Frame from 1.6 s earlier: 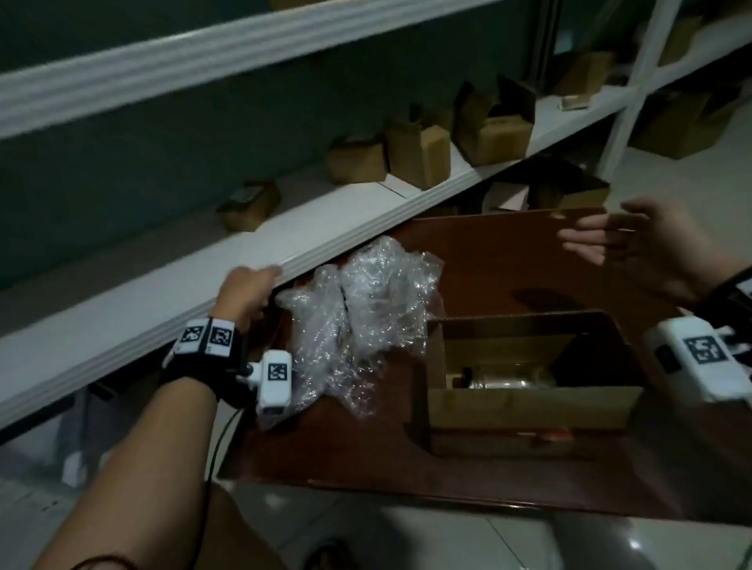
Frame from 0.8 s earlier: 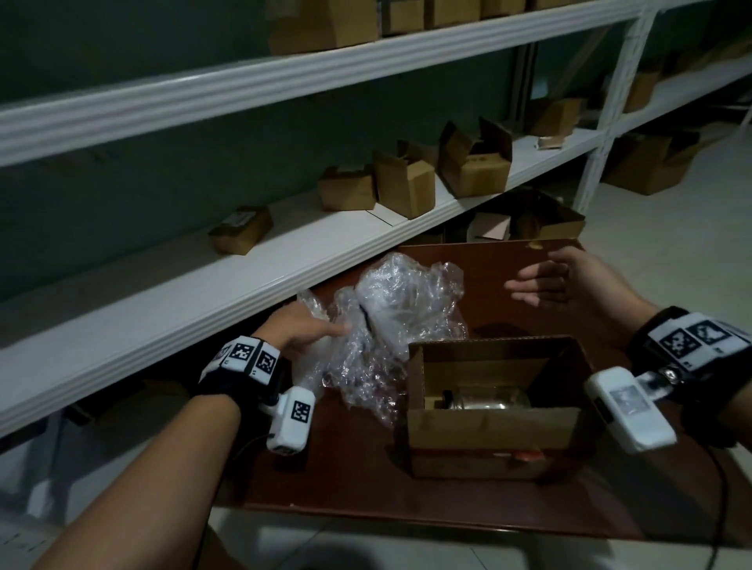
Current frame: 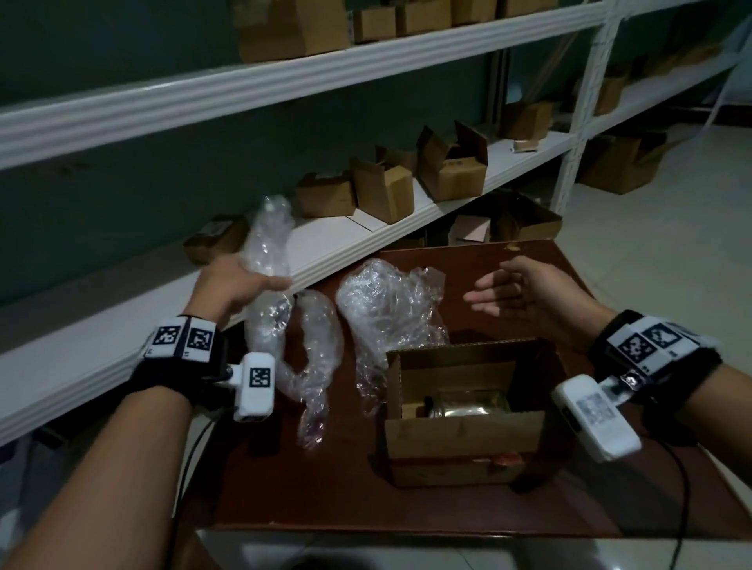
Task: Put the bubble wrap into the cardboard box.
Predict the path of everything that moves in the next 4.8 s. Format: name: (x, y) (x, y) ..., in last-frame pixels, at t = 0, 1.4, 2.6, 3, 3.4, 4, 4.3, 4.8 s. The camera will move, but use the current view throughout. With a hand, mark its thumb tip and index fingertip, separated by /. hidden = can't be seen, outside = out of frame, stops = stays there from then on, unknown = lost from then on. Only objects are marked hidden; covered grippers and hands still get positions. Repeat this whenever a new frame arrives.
long clear bubble wrap piece: (268, 282) (466, 275) (464, 309) (485, 339) (482, 359) (477, 381) (465, 375) (450, 371)
left hand: (293, 282)/(265, 275) (475, 291)/(471, 235) (458, 354)/(455, 327) (447, 370)/(449, 353) (448, 398)/(429, 391) (440, 385)/(453, 381) (436, 374)/(443, 368) (421, 383)/(423, 371)
right hand: (503, 260)/(478, 285) (547, 210)/(517, 220) (469, 389)/(456, 366) (519, 402)/(497, 397) (502, 352)/(504, 358) (499, 379)/(474, 360) (474, 363)/(468, 352) (476, 353)/(473, 352)

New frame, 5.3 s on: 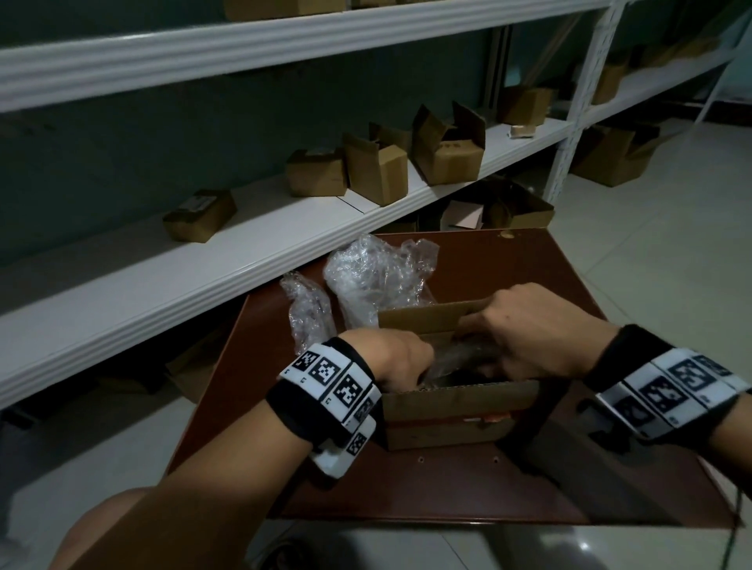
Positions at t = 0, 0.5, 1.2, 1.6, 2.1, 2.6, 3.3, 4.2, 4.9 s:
long clear bubble wrap piece: (452, 362) (452, 366) (450, 371) (449, 369) (447, 367) (445, 362) (445, 358) (426, 357) (426, 357)
narrow clear bubble wrap strip: (309, 313) (309, 313) (309, 313) (309, 313) (309, 313) (309, 313) (309, 313) (312, 341) (437, 227)
left hand: (419, 394)/(414, 382) (450, 369)/(446, 368) (428, 382)/(455, 375) (442, 388)/(458, 380) (427, 367)/(436, 359) (420, 369)/(410, 361) (419, 360)/(411, 360) (339, 331)/(301, 331) (406, 262)/(415, 217)
right hand: (474, 359)/(451, 331) (468, 354)/(468, 347) (473, 341)/(473, 347) (486, 394)/(491, 375) (496, 362)/(484, 362) (494, 366)/(497, 363) (479, 383)/(460, 351) (465, 341)/(478, 350) (481, 333)/(472, 330)

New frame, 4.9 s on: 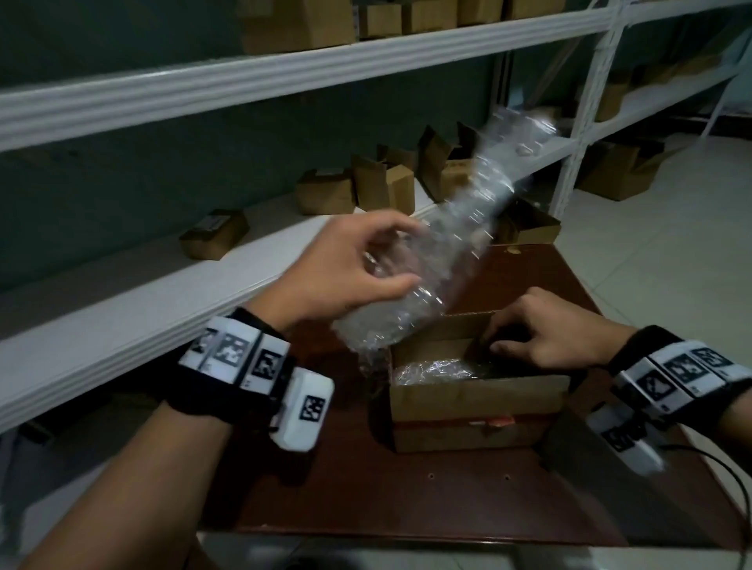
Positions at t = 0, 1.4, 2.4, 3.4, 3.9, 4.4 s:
narrow clear bubble wrap strip: (444, 247) (519, 357) (459, 386) (462, 377) hidden hidden
left hand: (414, 279)/(423, 236) (453, 378)/(450, 390) (446, 398)/(466, 390) (445, 380)/(446, 379) (448, 387)/(458, 363) (424, 397)/(450, 367)
right hand: (488, 348)/(480, 345) (524, 342)/(506, 333) (510, 392)/(509, 394) (489, 400)/(502, 385) (473, 421)/(456, 364) (474, 427)/(456, 368)

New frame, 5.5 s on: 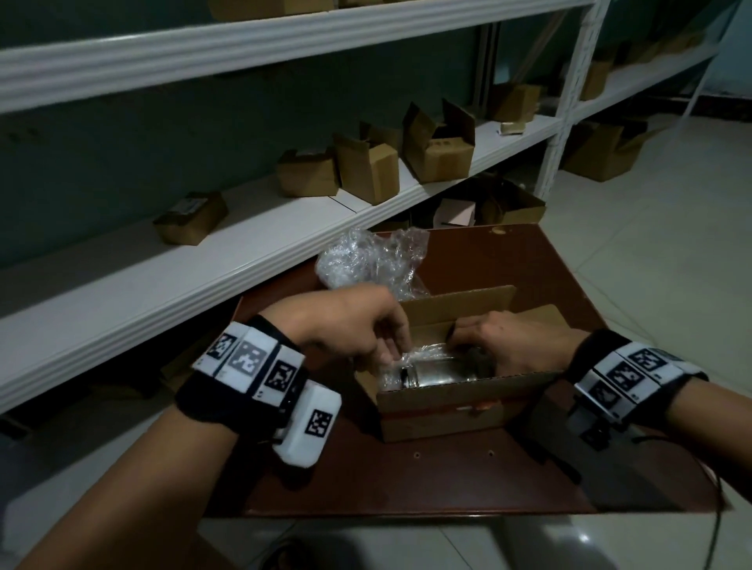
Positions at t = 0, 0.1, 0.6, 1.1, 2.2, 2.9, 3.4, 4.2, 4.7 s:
narrow clear bubble wrap strip: (414, 360) (414, 358) (426, 354) (428, 354) (433, 353) (454, 355) (465, 348) (452, 350) (444, 352)
left hand: (385, 361)/(407, 347) (388, 367)/(399, 359) (380, 373)/(391, 371) (382, 374)/(392, 380) (417, 374)/(415, 356) (428, 367)/(427, 359) (420, 369)/(421, 361) (422, 371)/(439, 354) (411, 358)/(420, 358)
right hand: (466, 395)/(443, 350) (465, 396)/(442, 349) (464, 396)/(443, 349) (464, 391)/(443, 348) (467, 396)/(448, 352) (491, 353)/(462, 332) (513, 353)/(489, 357) (493, 358)/(473, 354) (478, 350)/(471, 344)

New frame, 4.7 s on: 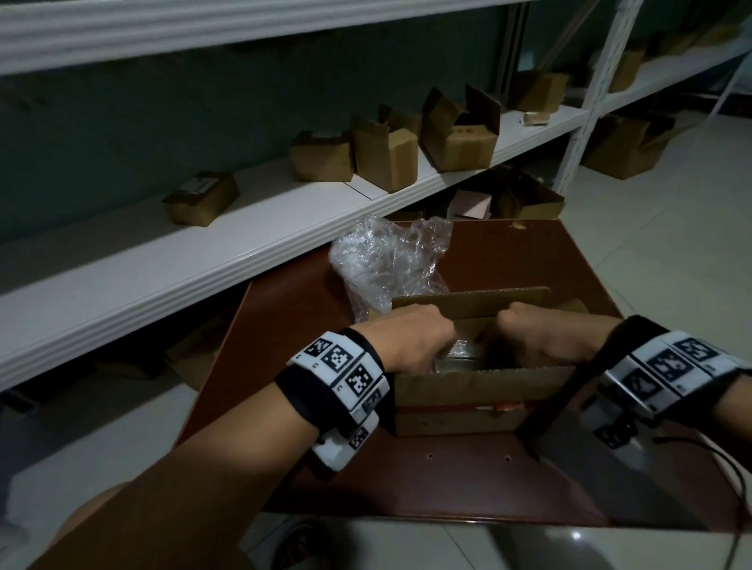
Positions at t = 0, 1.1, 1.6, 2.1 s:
narrow clear bubble wrap strip: (463, 350) (438, 352) stops
wide clear bubble wrap sheet: (390, 261) (390, 261) (406, 261) (401, 253)
left hand: (428, 355)/(437, 355) (429, 253)/(433, 248) (374, 300)/(380, 275) (364, 247)/(371, 240)
right hand: (499, 350)/(491, 343) (487, 351)/(481, 345) (491, 324)/(490, 333) (489, 339)/(489, 344)

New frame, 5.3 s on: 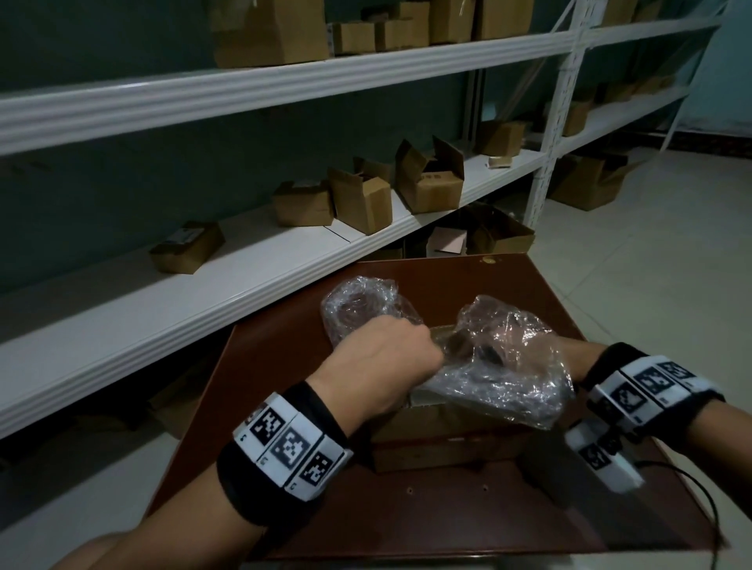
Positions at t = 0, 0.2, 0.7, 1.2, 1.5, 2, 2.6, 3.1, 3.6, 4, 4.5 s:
wide clear bubble wrap sheet: hidden (494, 364) (484, 358) (488, 359) (470, 358) (470, 367) (460, 378) (458, 384) (443, 392) (426, 393) (443, 397)

